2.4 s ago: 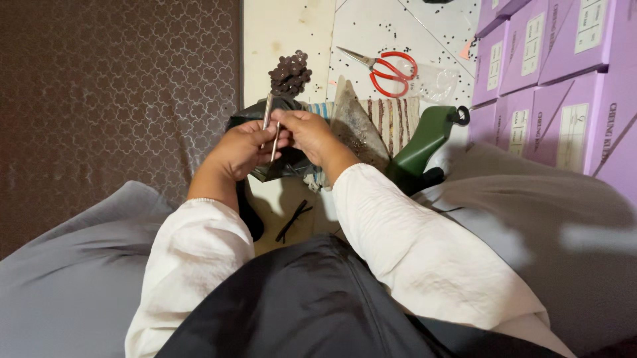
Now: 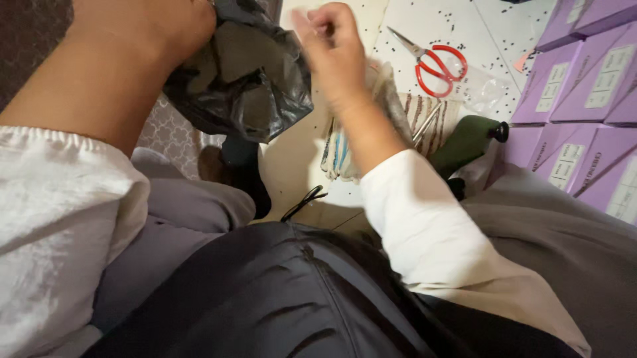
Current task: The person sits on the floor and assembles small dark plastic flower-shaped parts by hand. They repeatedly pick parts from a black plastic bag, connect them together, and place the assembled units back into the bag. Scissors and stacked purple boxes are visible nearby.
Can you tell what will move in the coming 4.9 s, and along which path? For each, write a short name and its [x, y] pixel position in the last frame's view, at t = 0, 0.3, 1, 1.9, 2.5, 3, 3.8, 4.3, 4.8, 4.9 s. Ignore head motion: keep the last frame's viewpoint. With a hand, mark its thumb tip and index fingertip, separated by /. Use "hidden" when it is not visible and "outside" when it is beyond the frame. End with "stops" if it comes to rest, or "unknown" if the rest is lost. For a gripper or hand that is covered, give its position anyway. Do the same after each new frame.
black plastic bag: hidden [225, 51] [222, 39] [232, 68] [220, 72] [226, 72] [240, 70] [253, 80] stops
bunch of dark flower-shaped pieces: [332, 42] [332, 42] [332, 42] [332, 42] [327, 59] [336, 62] [319, 34] [267, 88] [251, 68] [252, 67]
right hand: [300, 29]/[322, 27] [255, 96]/[258, 55] [245, 82]/[285, 14] [272, 138]/[262, 113] [316, 104]/[311, 58] [334, 99]/[322, 83] [319, 45]/[327, 24] [257, 115]/[263, 85] [322, 49]/[322, 28] [329, 84]/[317, 40]

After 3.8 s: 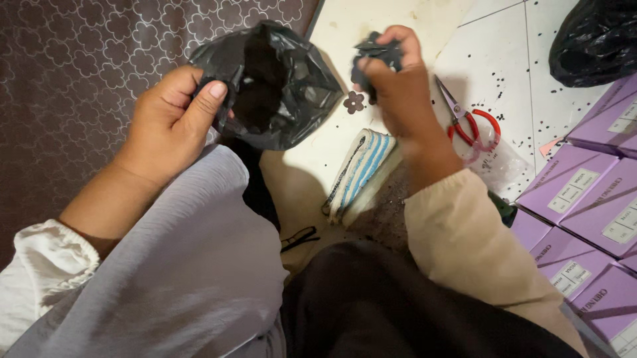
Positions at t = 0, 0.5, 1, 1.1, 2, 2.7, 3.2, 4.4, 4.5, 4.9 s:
black plastic bag: [267, 87] [280, 101] [281, 100] [279, 99] [280, 98] [283, 94] [282, 102] hidden hidden [287, 114]
bunch of dark flower-shaped pieces: [375, 64] [286, 97] [291, 105] [291, 102] [293, 98] [292, 100] [292, 102] hidden hidden hidden
left hand: [221, 88]/[225, 96] [226, 98]/[240, 104] [225, 91]/[229, 102] stops
right hand: [364, 66]/[381, 42] [262, 115]/[276, 79] [361, 63]/[368, 33] [354, 96]/[356, 45] [354, 97]/[359, 93] [264, 128]/[270, 100] [353, 116]/[353, 102] [329, 327]/[324, 312] [328, 335]/[319, 329] [294, 267]/[289, 259]

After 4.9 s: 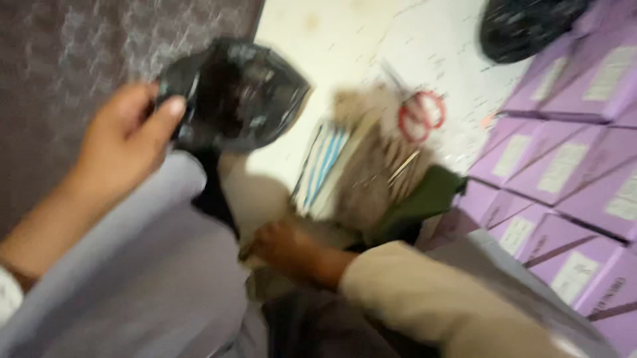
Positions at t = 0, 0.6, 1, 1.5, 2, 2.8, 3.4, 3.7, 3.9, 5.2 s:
black plastic bag: [234, 96] [235, 88] outside outside outside outside outside stops
black plastic bag: hidden outside outside outside outside outside [450, 72] [369, 89] [339, 87] [282, 116]
left hand: [179, 109]/[181, 107] [173, 80]/[182, 78] outside outside outside outside [409, 29]/[411, 21] [349, 28]/[340, 25] [291, 34]/[281, 28] [260, 66]/[259, 66]
right hand: [265, 262]/[260, 255] [299, 241]/[297, 238] [334, 209]/[333, 207] [404, 104]/[403, 97] outside outside [483, 22]/outside [391, 60]/[389, 48] [382, 61]/[383, 58] [287, 132]/[276, 105]

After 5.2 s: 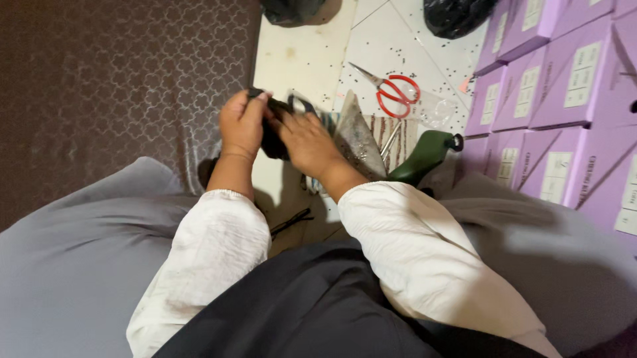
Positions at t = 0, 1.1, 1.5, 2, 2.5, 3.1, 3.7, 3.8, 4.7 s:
black plastic bag: [279, 124] [262, 138] [283, 128] [279, 133] [263, 148] [258, 153] [279, 155] stops
dark flower-shaped piece: hidden hidden hidden hidden hidden [277, 139] [274, 142] [274, 144] outside
left hand: [260, 97]/[261, 98] [237, 116]/[214, 116] [286, 133]/[284, 127] [277, 143]/[274, 147] [275, 135]/[272, 135] [281, 143]/[278, 139] [269, 149]/[268, 138] [271, 150]/[269, 138] outside
right hand: [289, 139]/[277, 121] [297, 168]/[291, 117] [305, 159]/[303, 118] [289, 152]/[278, 138] [376, 136]/[373, 135] [364, 159]/[369, 155] [360, 150]/[364, 149] [359, 150]/[363, 149] [348, 142]/[352, 139]

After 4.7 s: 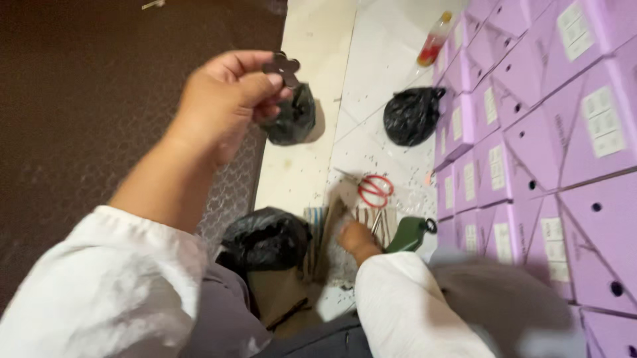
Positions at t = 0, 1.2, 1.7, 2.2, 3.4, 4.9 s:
black plastic bag: [291, 117] [291, 117] [291, 117] [291, 117] [291, 117] [292, 133]
dark flower-shaped piece: [284, 70] [312, 67] [347, 96] [357, 98] [349, 118] [344, 193]
left hand: [273, 78]/[272, 61] [305, 78]/[305, 57] [342, 105]/[343, 93] [350, 107]/[355, 104] [341, 116]/[345, 119] [317, 170]/[317, 171]
right hand: [338, 236]/[342, 233] [333, 197]/[334, 199] [358, 108]/[360, 102] [359, 111]/[360, 103] [367, 116]/[353, 112] [346, 190]/[346, 187]

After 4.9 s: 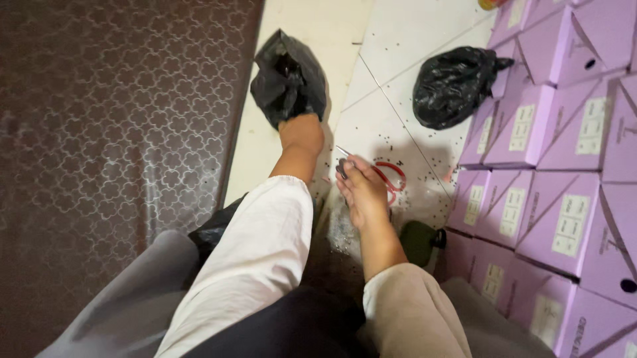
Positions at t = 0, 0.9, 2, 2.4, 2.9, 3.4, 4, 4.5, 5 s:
black plastic bag: [289, 82] [277, 106] [281, 110] stops
dark flower-shaped piece: [344, 168] [343, 167] [337, 145] [343, 146] [352, 146] [356, 145] [356, 146] [379, 153] [331, 143]
dark flower-shaped piece: hidden hidden [325, 134] [333, 138] [339, 138] [341, 139] [341, 141] [359, 144] [325, 145]
left hand: [313, 127]/[313, 127] [296, 115]/[285, 103] [320, 135]/[320, 128] [326, 138]/[327, 131] [330, 140]/[337, 125] [328, 132]/[336, 129] [335, 141]/[334, 136] [359, 143]/[356, 138] [306, 150]/[309, 149]
right hand: [348, 167]/[349, 159] [351, 164]/[346, 159] [360, 147]/[345, 140] [358, 150]/[346, 140] [363, 149]/[355, 139] [372, 152]/[360, 139] [374, 152]/[360, 142] [382, 154]/[383, 149] [335, 144]/[335, 137]

